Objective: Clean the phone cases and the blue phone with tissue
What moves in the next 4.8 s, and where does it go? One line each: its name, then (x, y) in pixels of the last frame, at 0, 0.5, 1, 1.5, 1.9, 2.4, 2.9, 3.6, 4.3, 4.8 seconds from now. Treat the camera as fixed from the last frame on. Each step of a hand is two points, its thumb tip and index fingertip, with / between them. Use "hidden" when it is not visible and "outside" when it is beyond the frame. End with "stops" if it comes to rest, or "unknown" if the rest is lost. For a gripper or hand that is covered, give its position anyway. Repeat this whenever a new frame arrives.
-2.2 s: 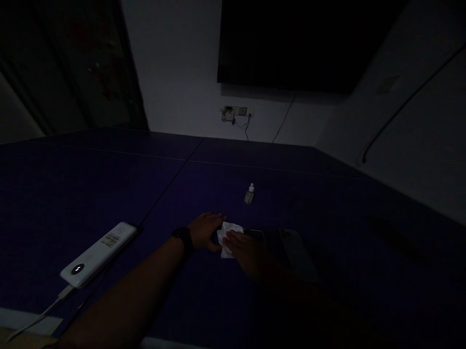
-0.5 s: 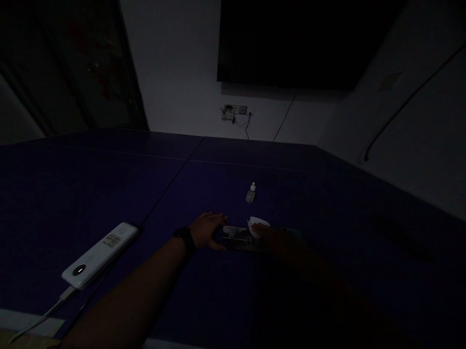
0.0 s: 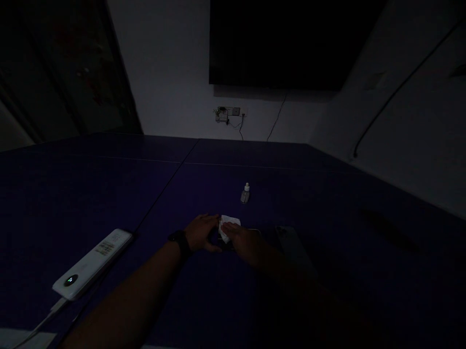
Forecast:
white tissue: (229, 228) (261, 247) (254, 244) (258, 245) (258, 245) (259, 242) (258, 242) (257, 242) hidden hidden
right hand: (233, 240)/(219, 231) (268, 261)/(251, 251) (271, 262)/(250, 248) (266, 255)/(254, 247) (266, 249)/(257, 246) (264, 247)/(257, 249) (263, 248)/(257, 251) (263, 247)/(256, 250) (259, 250)/(250, 252) (244, 247)/(237, 251)

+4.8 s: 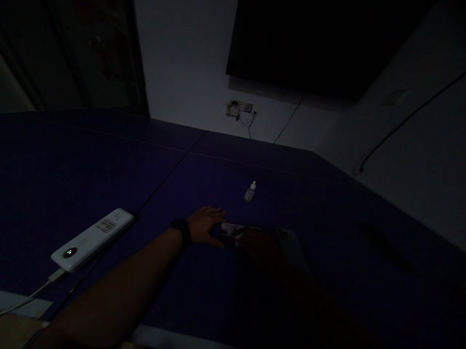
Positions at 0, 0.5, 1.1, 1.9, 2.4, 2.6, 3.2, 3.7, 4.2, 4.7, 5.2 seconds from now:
right hand: (243, 243)/(235, 246) (261, 246)/(252, 247) unknown

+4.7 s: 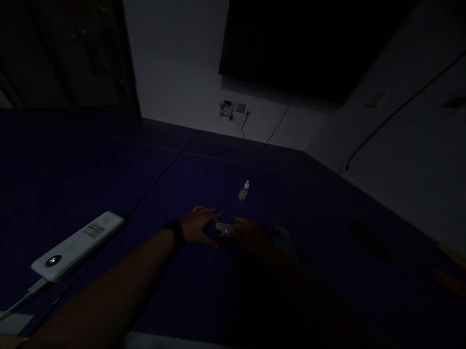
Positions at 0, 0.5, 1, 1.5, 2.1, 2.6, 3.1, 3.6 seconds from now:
left hand: (218, 252)/(220, 228) (219, 252)/(220, 228) (218, 251)/(220, 228) (219, 251)/(220, 228) (219, 250)/(220, 228) (218, 251)/(219, 228) (218, 250)/(220, 228) (224, 217)/(227, 214)
right hand: (229, 231)/(228, 237) (235, 230)/(234, 238) (243, 237)/(239, 244) (253, 226)/(251, 233) (260, 247)/(252, 250) (252, 244)/(245, 247) (248, 243)/(241, 247) (250, 249)/(241, 250)

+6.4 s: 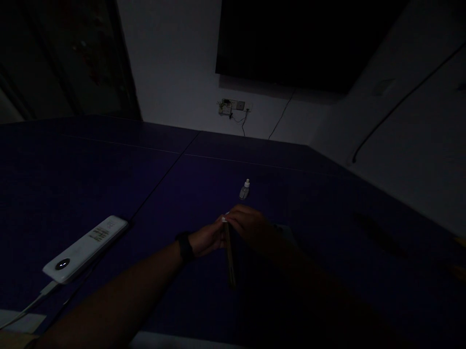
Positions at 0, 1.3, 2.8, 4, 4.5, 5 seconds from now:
patterned phone case: (229, 252) hidden (231, 244) (245, 245) (241, 251) (241, 251)
white tissue: (224, 219) (227, 247) (238, 262) (260, 222) (247, 237) (248, 239)
right hand: (228, 219)/(224, 228) (230, 253)/(228, 260) (235, 287)/(232, 258) (263, 216)/(254, 217) (259, 256)/(244, 244) (261, 262)/(246, 249)

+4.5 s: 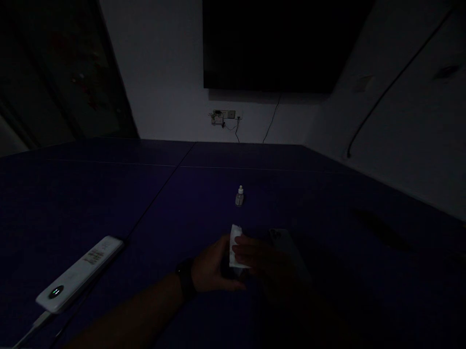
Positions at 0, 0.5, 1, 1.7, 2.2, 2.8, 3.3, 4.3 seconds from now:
white tissue: (237, 247) (237, 249) (237, 245) (259, 237) (243, 249) (245, 257) (244, 247) (240, 247)
left hand: (245, 298)/(243, 240) (244, 294)/(241, 240) (244, 295)/(242, 239) (245, 298)/(242, 240) (244, 298)/(243, 241) (244, 302)/(243, 241) (243, 300)/(243, 241) (227, 234)/(244, 239)
right hand: (250, 266)/(234, 255) (253, 273)/(235, 260) (249, 263)/(232, 250) (273, 228)/(259, 229) (251, 264)/(236, 245) (255, 264)/(237, 247) (255, 258)/(236, 241) (246, 260)/(227, 244)

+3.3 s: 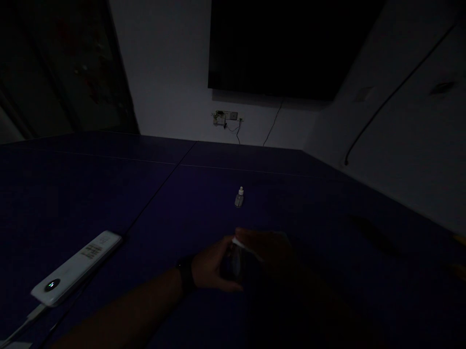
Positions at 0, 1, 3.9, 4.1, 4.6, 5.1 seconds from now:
patterned phone case: (234, 262) (231, 260) (232, 284) stops
white tissue: (244, 247) (240, 247) (237, 254) (234, 268) (233, 266) (233, 277)
left hand: (241, 300)/(242, 241) (227, 234)/(243, 240) (235, 240)/(236, 247) (233, 238)/(232, 247) stops
right hand: (254, 258)/(237, 241) (245, 260)/(227, 244) (241, 259)/(225, 246) (244, 295)/(226, 280) (240, 291)/(221, 276) (238, 296)/(218, 281)

